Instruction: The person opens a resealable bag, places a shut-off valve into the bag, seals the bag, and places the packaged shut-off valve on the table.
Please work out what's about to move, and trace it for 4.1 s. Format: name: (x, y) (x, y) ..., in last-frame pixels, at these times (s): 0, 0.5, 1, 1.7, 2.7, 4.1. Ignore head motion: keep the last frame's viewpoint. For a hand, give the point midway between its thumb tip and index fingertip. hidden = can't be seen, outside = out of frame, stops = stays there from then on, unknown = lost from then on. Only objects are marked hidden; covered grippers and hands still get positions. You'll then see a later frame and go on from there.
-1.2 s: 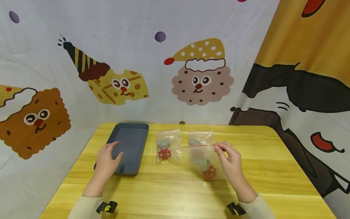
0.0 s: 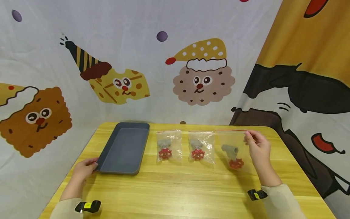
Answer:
clear resealable bag containing a gray valve with red handwheel: (232, 152) (233, 149) (233, 146) (231, 144) (232, 144) hidden
right hand: (248, 133) (245, 128) (240, 122) (236, 123) (235, 144) unknown

